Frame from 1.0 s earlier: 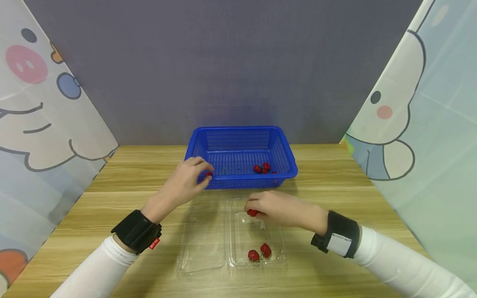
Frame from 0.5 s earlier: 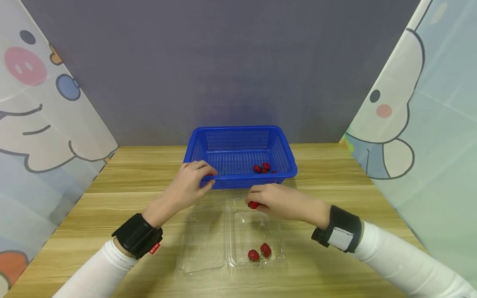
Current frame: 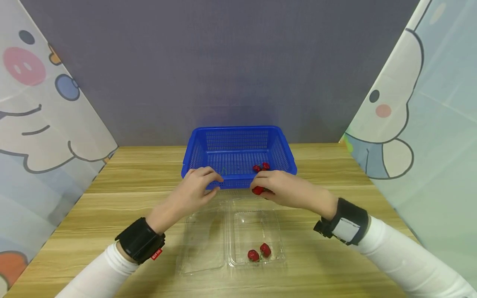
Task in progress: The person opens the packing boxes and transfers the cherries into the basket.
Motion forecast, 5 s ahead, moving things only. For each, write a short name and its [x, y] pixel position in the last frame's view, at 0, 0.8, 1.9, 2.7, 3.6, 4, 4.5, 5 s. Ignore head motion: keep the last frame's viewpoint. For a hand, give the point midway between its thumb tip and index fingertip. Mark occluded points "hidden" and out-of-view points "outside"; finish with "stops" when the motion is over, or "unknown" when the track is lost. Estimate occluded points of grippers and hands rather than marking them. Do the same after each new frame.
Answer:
bunch of red cherries: [259, 190] [260, 175] [266, 158] [270, 156] [273, 153] [274, 150] [270, 168] [270, 168]
left hand: [219, 187] [232, 200] [255, 225] [261, 240] [257, 259] [258, 261] [266, 258] [267, 260]
right hand: [256, 198] [257, 181] [264, 161] [268, 160] [271, 156] [273, 154] [275, 153] [278, 154]

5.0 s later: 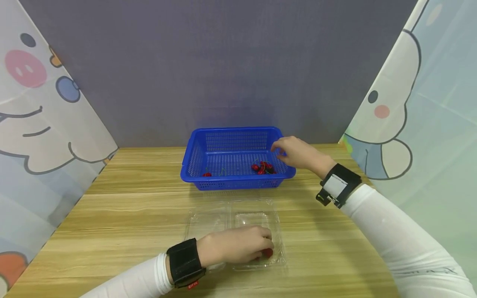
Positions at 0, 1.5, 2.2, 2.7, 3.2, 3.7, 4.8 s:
pair of red cherries: [265, 253] [263, 252] [259, 235] [252, 221] [243, 205] [234, 190] [211, 163]
left hand: [266, 261] [266, 261] [261, 241] [254, 226] [244, 210] [235, 195] [211, 165]
right hand: [277, 155] [275, 161] [276, 161] [282, 159] [288, 154] [297, 156] [313, 166]

